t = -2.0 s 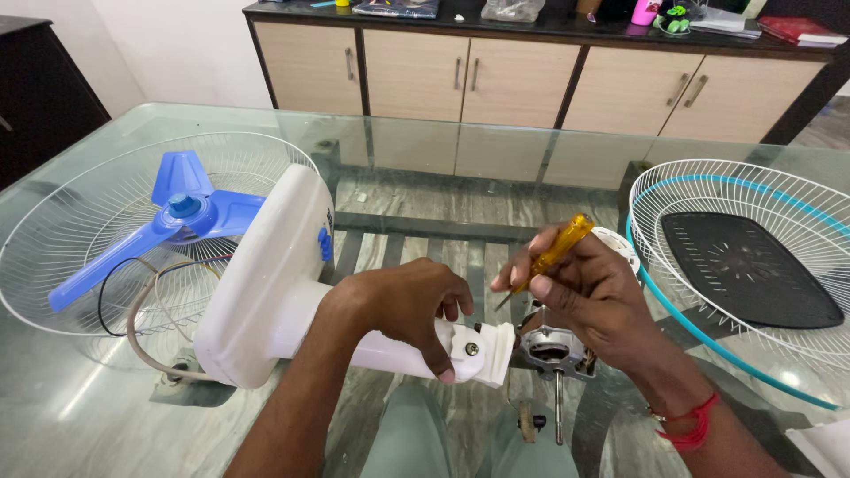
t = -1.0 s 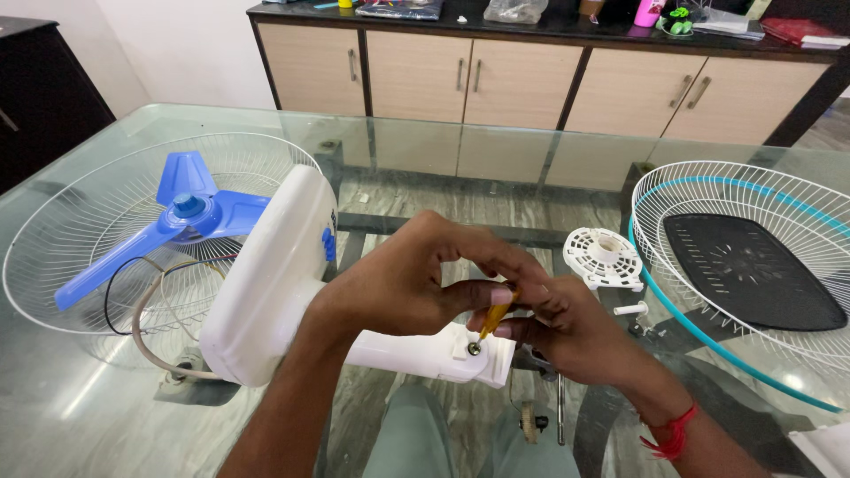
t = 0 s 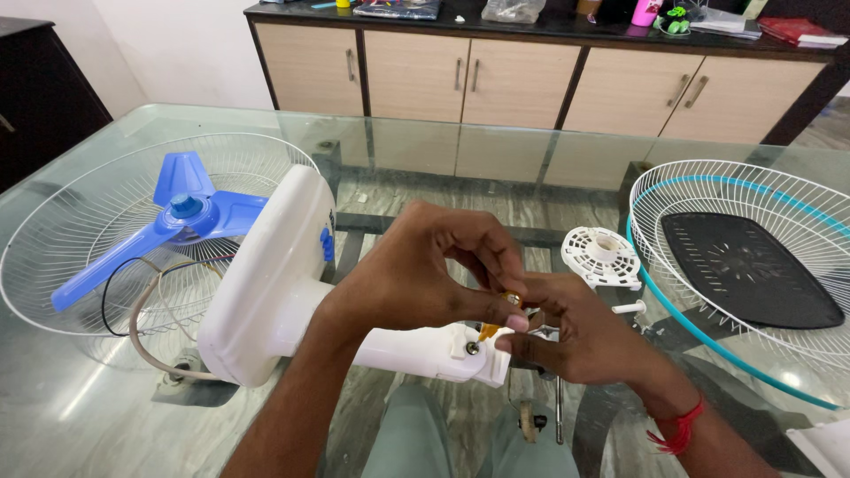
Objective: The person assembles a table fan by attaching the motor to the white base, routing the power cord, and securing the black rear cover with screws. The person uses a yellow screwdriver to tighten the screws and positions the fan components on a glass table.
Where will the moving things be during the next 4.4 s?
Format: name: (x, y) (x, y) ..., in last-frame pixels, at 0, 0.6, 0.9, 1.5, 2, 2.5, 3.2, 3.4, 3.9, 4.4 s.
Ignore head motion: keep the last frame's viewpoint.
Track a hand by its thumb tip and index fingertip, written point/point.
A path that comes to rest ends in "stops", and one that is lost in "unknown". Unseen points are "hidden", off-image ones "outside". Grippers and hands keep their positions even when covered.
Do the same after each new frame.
yellow screwdriver: (495, 323) (445, 244) (453, 265) (454, 263) (455, 257) (462, 245) (520, 280) (482, 290) (433, 305) (435, 304)
long metal bolt: (473, 348) (479, 349) (477, 352) (477, 349) (507, 313) (544, 268) (635, 297) (672, 299) (683, 359) (689, 374)
left hand: (516, 318)/(510, 278) (468, 266)/(459, 234) (480, 292)/(471, 256) (481, 288)/(469, 256) (484, 284)/(473, 252) (520, 255)/(518, 254) (574, 307)/(561, 278) (513, 342)/(500, 290) (453, 365)/(437, 313) (455, 367)/(441, 311)
right hand: (501, 347)/(482, 311) (486, 365)/(482, 346) (489, 367)/(484, 347) (478, 363)/(486, 351) (515, 328)/(550, 269) (556, 290)/(650, 242) (646, 313)/(647, 281) (678, 314)/(668, 282) (675, 344)/(674, 341) (680, 365)/(690, 339)

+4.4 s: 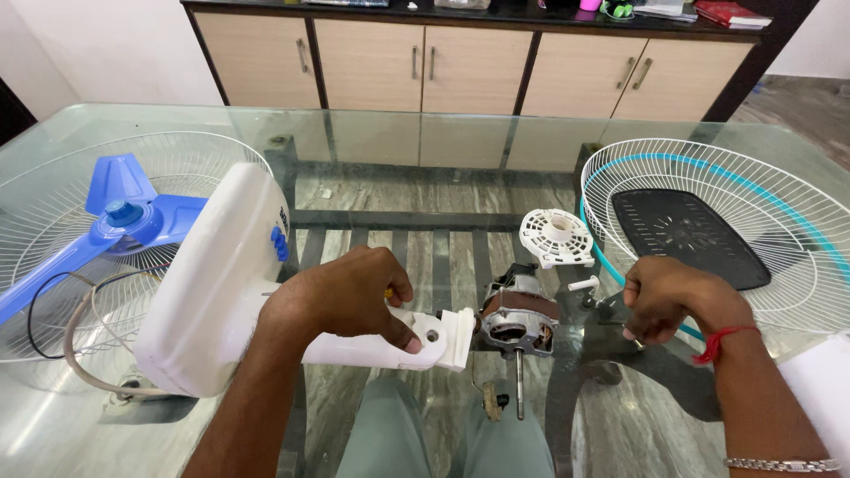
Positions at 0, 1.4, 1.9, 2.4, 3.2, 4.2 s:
yellow screwdriver: (389, 293) (297, 271) hidden hidden hidden hidden
left hand: (411, 354)/(396, 301) (366, 382)/(389, 301) (372, 385)/(385, 344) (366, 388)/(390, 346) (372, 388)/(391, 329) (379, 386)/(396, 328)
right hand: (628, 334)/(636, 308) (398, 355)/(441, 330) (408, 356)/(442, 332) (415, 357)/(434, 342) (438, 352)/(420, 330) (442, 372)/(423, 337)

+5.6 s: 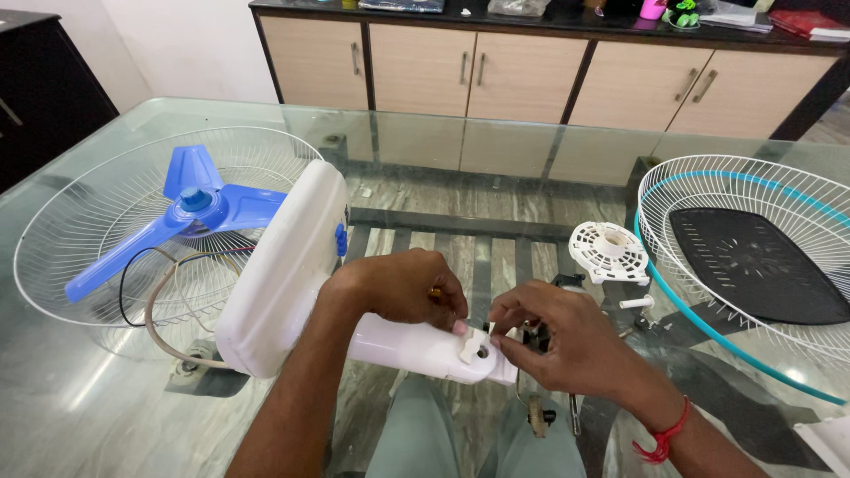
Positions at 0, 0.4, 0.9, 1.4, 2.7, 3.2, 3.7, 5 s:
left hand: (464, 335)/(460, 321) (484, 330)/(462, 321) (462, 346)/(456, 315) (476, 329)/(457, 317) (448, 353)/(444, 315) (477, 332)/(454, 319) (466, 361)/(453, 320) (461, 359)/(451, 317)
right hand: (491, 347)/(492, 315) (468, 368)/(502, 324) (497, 358)/(506, 327) (483, 373)/(521, 354) (499, 354)/(534, 353) (482, 371)/(528, 363) (500, 361)/(533, 359) (488, 356)/(506, 343)

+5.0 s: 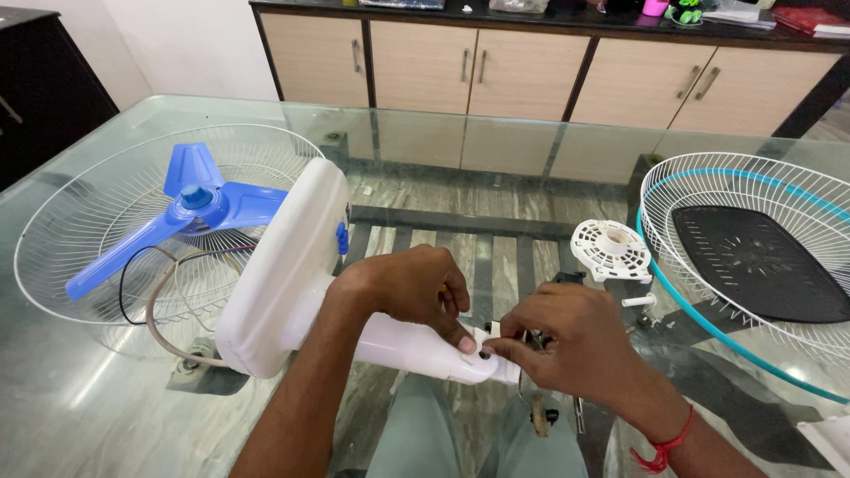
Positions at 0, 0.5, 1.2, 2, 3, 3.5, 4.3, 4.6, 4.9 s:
yellow screwdriver: (444, 288) (443, 289) (442, 289) (439, 283) (438, 284) (435, 280) (447, 256) (464, 242) (474, 240)
white fan base with blue buttons: (305, 295) (306, 294) (306, 293) (304, 293) (305, 293) (303, 289) (309, 279) stops
small white plastic locking piece: (478, 344) (476, 346) (475, 346) (468, 340) (474, 341) (472, 342) (522, 293) (538, 282) (559, 280)
left hand: (463, 354)/(453, 312) (423, 376)/(450, 319) (447, 359)/(470, 327) (442, 343)/(462, 319) (443, 343)/(461, 315) (443, 340)/(459, 316) (470, 320)/(486, 284) (519, 280)/(528, 261) (529, 271)/(537, 250)
right hand: (490, 352)/(509, 339) (478, 373)/(475, 331) (532, 348)/(492, 352) (510, 394)/(468, 366) (508, 400)/(488, 379) (464, 391)/(462, 336) (524, 307)/(518, 283) (537, 300)/(536, 279) (565, 297)/(549, 269)

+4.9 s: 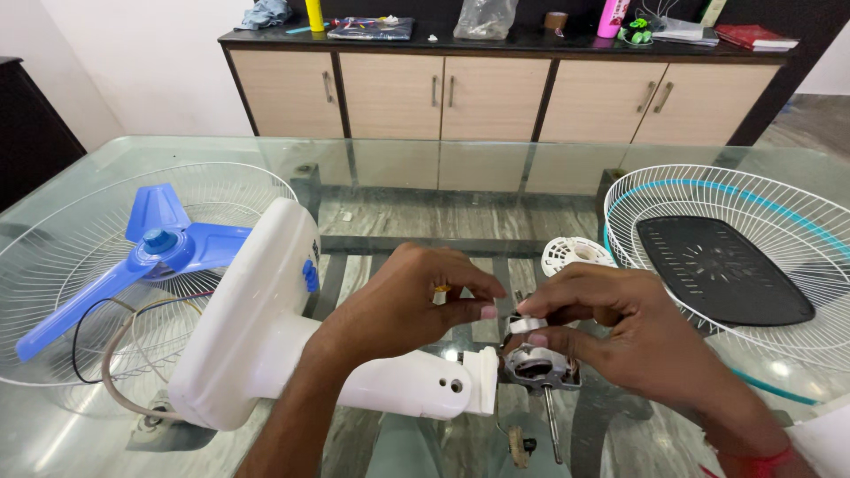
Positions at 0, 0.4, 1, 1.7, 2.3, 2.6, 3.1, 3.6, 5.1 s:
yellow screwdriver: (440, 288) hidden hidden hidden hidden hidden (417, 298) (529, 327) (628, 425)
small white plastic locking piece: (526, 325) (632, 319) (679, 366) (658, 371) (672, 381) stops
left hand: (496, 318)/(503, 295) (425, 396)/(438, 333) (408, 406)/(421, 348) (404, 403)/(425, 346) (406, 409)/(428, 348) (407, 408)/(431, 348) (450, 360)/(456, 318) (496, 253)/(539, 229) (394, 424)/(413, 365)
right hand: (534, 340)/(518, 311) (635, 328)/(607, 302) (696, 379)/(683, 360) (680, 379)/(669, 362) (615, 368)/(602, 362) (637, 365)/(628, 355) (624, 328)/(619, 302) (534, 360)/(517, 311) (625, 386)/(614, 387)

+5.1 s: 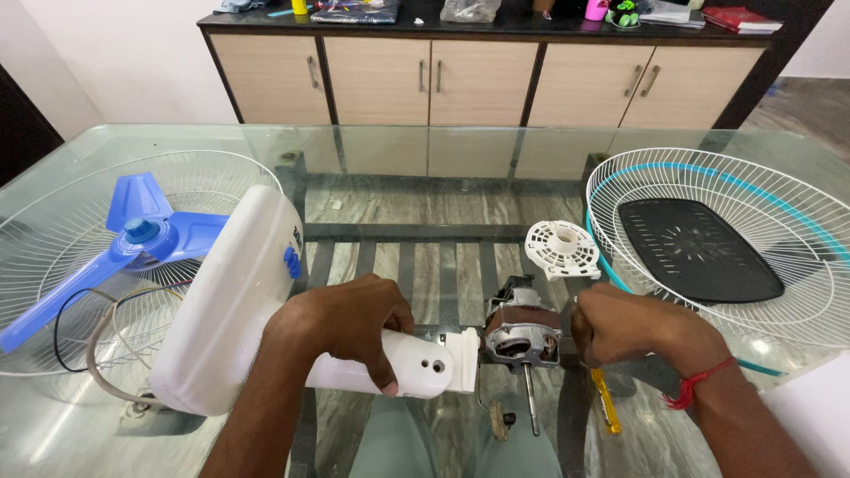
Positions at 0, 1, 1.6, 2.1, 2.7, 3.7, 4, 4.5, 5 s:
yellow screwdriver: (602, 392) (634, 467) stops
white fan base with blue buttons: (252, 324) (251, 352) (237, 364) (206, 352) (270, 334) (314, 335) (290, 329) (294, 321) (294, 321)
metal fan motor with white bracket: (522, 331) (521, 355) (528, 365) (526, 367) (524, 371) (515, 366) (512, 361) (519, 357) (518, 347)
left hand: (381, 395)/(399, 341) (390, 445)/(412, 372) (349, 461)/(394, 390) (349, 423)/(365, 294) (287, 205)/(239, 123) (351, 236)/(267, 196) (325, 232)/(215, 197) (464, 323)/(449, 316) (469, 403)/(448, 390)
right hand: (600, 357)/(590, 358) (472, 445)/(455, 363) (505, 456)/(464, 380) (509, 462)/(468, 388) (505, 474)/(461, 392) (503, 469)/(457, 399) (492, 464)/(450, 390) (514, 339)/(527, 296) (536, 328)/(558, 295)

